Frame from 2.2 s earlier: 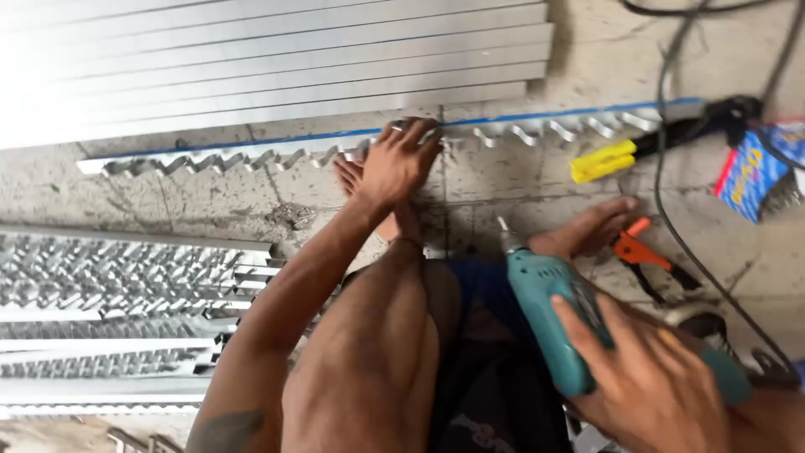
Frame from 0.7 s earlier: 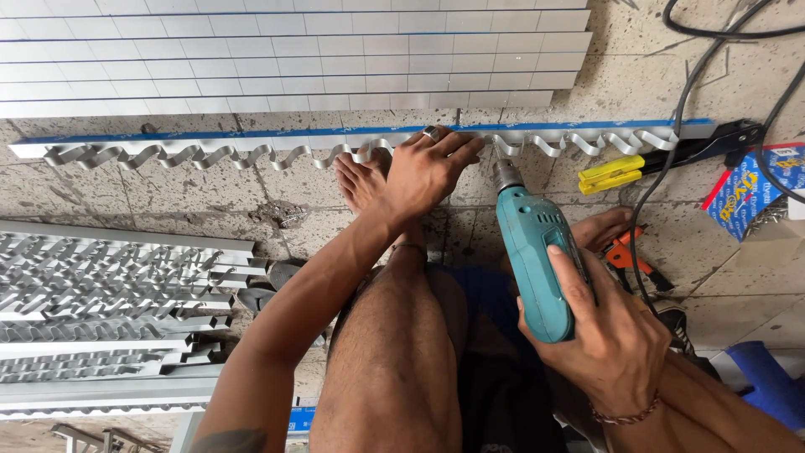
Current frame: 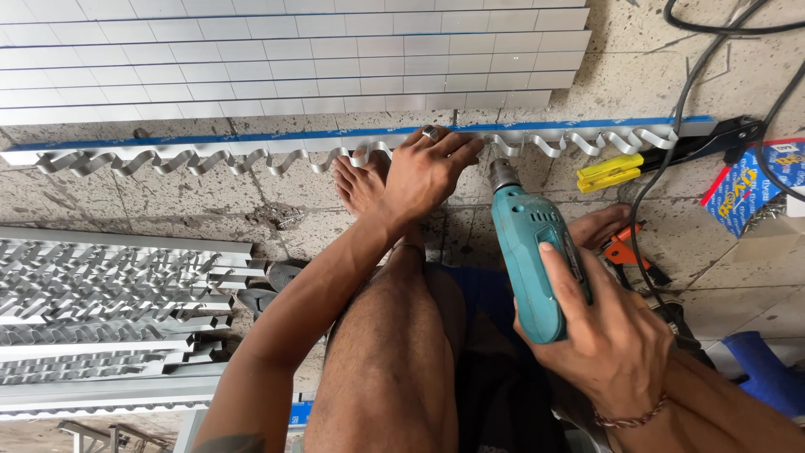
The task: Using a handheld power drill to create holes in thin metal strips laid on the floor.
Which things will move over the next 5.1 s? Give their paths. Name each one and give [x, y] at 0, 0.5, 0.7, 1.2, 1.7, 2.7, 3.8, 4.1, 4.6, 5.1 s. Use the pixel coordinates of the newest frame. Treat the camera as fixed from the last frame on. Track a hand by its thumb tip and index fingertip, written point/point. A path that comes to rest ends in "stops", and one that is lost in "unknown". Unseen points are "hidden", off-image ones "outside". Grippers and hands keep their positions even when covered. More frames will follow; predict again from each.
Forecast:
teal corded power drill: [536, 257] [536, 255] [534, 254] [536, 252] [535, 251] [548, 239] [624, 391] [654, 419] [664, 407] [640, 404]
blue-edged metal rail with wavy strip: [360, 142] [361, 141] [362, 143] [356, 143] [354, 144] [352, 141] [452, 181] [475, 182] [490, 174] [519, 165]
left hand: [464, 153]/[482, 137] [466, 154]/[481, 134] [467, 154]/[479, 135] [466, 155]/[476, 136] [464, 153]/[470, 137] [361, 205]/[368, 181] [502, 239]/[507, 217] [460, 185]/[475, 175] [472, 173]/[481, 164] [502, 171]/[515, 157]
right hand: [538, 296]/[548, 242] [554, 313]/[534, 236] [557, 309]/[529, 235] [560, 306]/[531, 228] [546, 318]/[529, 222] [607, 374]/[578, 314] [638, 430]/[623, 392] outside/[655, 403] [677, 443]/[670, 391] [669, 441]/[654, 391]

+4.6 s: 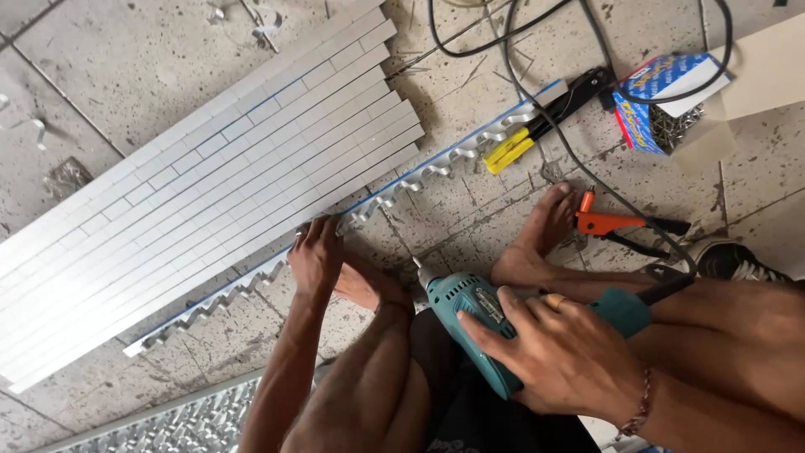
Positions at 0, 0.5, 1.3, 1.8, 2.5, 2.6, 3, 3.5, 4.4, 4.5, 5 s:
teal corded power drill: [479, 326] [455, 332] [454, 319] [430, 298] [399, 269] [398, 268] [403, 266] [407, 258] [398, 261] stops
blue-edged metal rail with wavy strip: [350, 218] [365, 202] [333, 220] [320, 229] [325, 225] stops
left hand: [335, 224]/[337, 215] [355, 212]/[357, 198] [354, 214]/[354, 193] [364, 215]/[368, 195] [363, 211]/[365, 195] [363, 212]/[364, 194] [363, 213]/[363, 195] stops
right hand: [517, 351]/[464, 311] [503, 352]/[448, 316] [484, 366]/[445, 309] [455, 335]/[429, 287] [421, 297]/[395, 258] [419, 295]/[395, 257] [424, 293]/[399, 253] [429, 281]/[405, 236] [415, 283]/[393, 242] [415, 284]/[395, 243] [419, 289]/[393, 245]

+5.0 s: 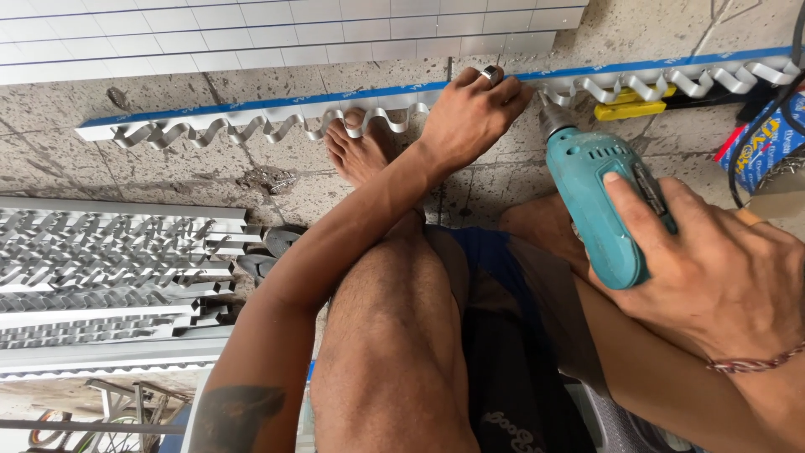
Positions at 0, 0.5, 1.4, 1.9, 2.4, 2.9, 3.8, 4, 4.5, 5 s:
teal corded power drill: [602, 199] [602, 188] [601, 261] [570, 225] [559, 210] [555, 202] [560, 202] [559, 203] [561, 203] [555, 196]
left hand: [511, 102]/[521, 84] [513, 105]/[523, 83] [488, 108]/[509, 71] [472, 110]/[488, 89] [474, 105]/[487, 83] [474, 106]/[488, 83] [478, 110]/[489, 93] [475, 107]/[491, 91] stops
right hand: [597, 242]/[620, 174] [596, 232]/[608, 166] [608, 320]/[635, 248] [573, 268]/[592, 211] [565, 254]/[578, 192] [560, 245]/[578, 181] [563, 249]/[568, 177] [563, 246]/[566, 176] [568, 253]/[567, 175] [569, 249]/[554, 171]

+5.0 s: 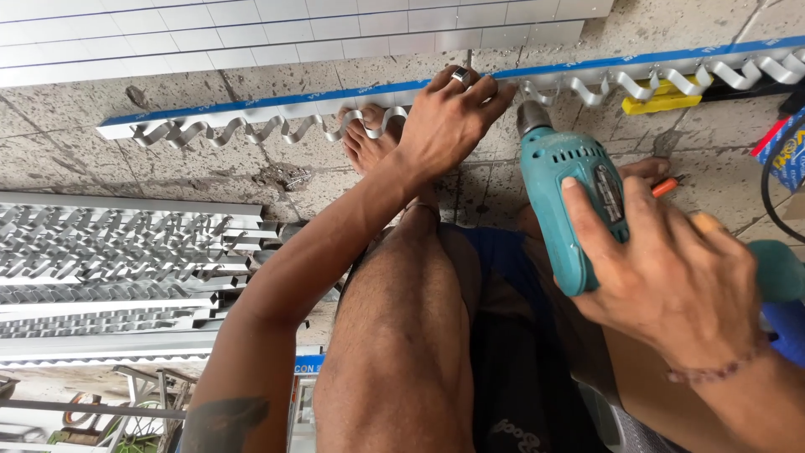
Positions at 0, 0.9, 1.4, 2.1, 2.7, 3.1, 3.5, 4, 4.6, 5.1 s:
teal corded power drill: [572, 204] [609, 318] [623, 344] [637, 347] outside [802, 287] [740, 239] [740, 236] [745, 224] [798, 236]
blue-edged metal rail with wavy strip: [469, 87] [513, 85] [546, 81] [635, 88] [622, 87] [606, 92] [613, 84] [607, 85] [608, 85] [646, 102]
left hand: [487, 98]/[505, 81] [455, 100]/[479, 71] [483, 92]/[506, 70] [613, 107]/[645, 67] [602, 106]/[627, 85] [588, 108]/[621, 85] [588, 102]/[623, 76] [583, 105]/[620, 77] [586, 106]/[614, 84] [613, 121]/[645, 107]
right hand: [584, 259]/[572, 179] [648, 397]/[630, 317] [681, 394]/[634, 331] [676, 405]/[653, 333] [798, 417]/outside [780, 338]/outside [730, 281]/outside [723, 279]/[799, 212] [732, 269]/outside [754, 293]/outside

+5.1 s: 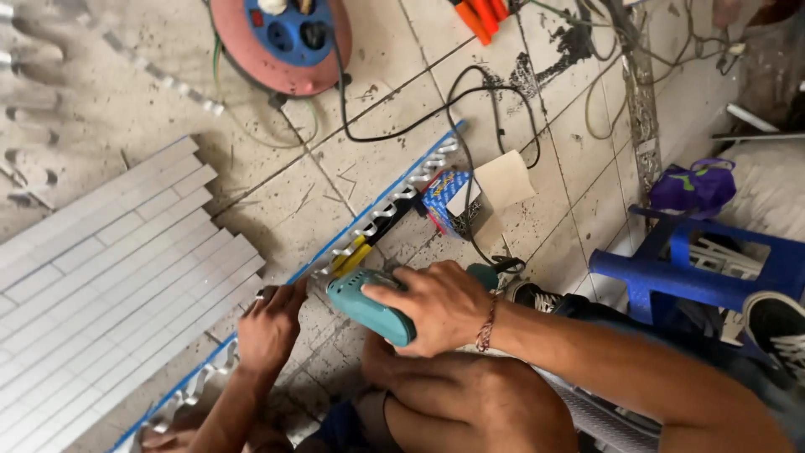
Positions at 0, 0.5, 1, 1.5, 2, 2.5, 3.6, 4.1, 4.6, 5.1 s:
teal corded power drill: [370, 302] [367, 295] [366, 302] [359, 304] [377, 305] [382, 348] [344, 332] [351, 327] [349, 330] [340, 330]
blue-edged metal rail with wavy strip: [302, 277] [299, 261] [288, 270] [293, 271] [290, 271] [288, 274] stops
left hand: [295, 296]/[303, 279] [289, 294]/[293, 281] [290, 285]/[290, 267] [292, 288]/[292, 267] [290, 287]/[288, 268] [264, 316]/[266, 296] [268, 313]/[268, 294] [264, 311]/[269, 290] [274, 308]/[275, 291] [273, 305]/[273, 291]
right hand: [392, 339]/[361, 285] [388, 324]/[358, 278] [390, 318]/[357, 284] [382, 321]/[345, 287] [405, 328]/[371, 280] [415, 365]/[375, 324] [375, 353]/[336, 317] [380, 344]/[341, 305] [384, 356]/[339, 313] [370, 351]/[328, 313]

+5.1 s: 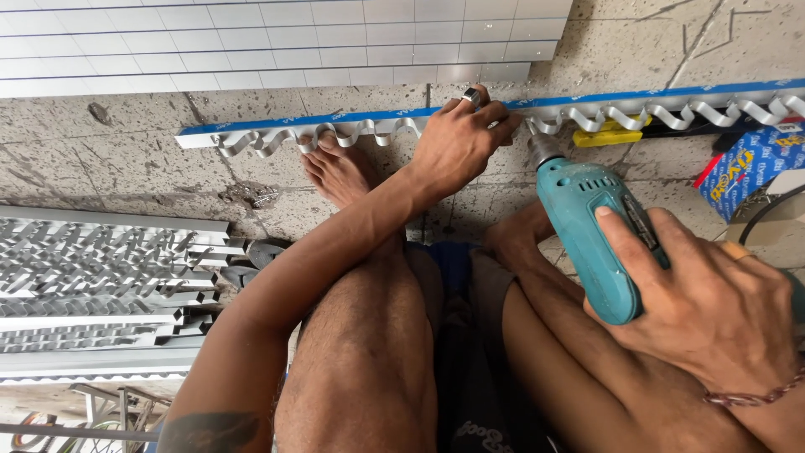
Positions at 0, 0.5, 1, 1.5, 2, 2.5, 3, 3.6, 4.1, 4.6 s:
teal corded power drill: [594, 234] [588, 232] [624, 352] [565, 285] [550, 241] [546, 236] [542, 236] stops
left hand: [504, 132]/[514, 115] [500, 135]/[511, 116] [466, 157]/[478, 127] [463, 133]/[479, 118] [471, 132]/[480, 116] [465, 132]/[479, 113] [465, 137]/[477, 121] [469, 135]/[478, 119] [465, 136]/[477, 121] [460, 137]/[477, 123]
right hand: [600, 279]/[610, 209] [596, 282]/[611, 206] [627, 416]/[651, 341] [567, 330]/[595, 275] [550, 282]/[574, 229] [546, 278]/[572, 219] [549, 272]/[565, 214] [545, 271]/[554, 208] stops

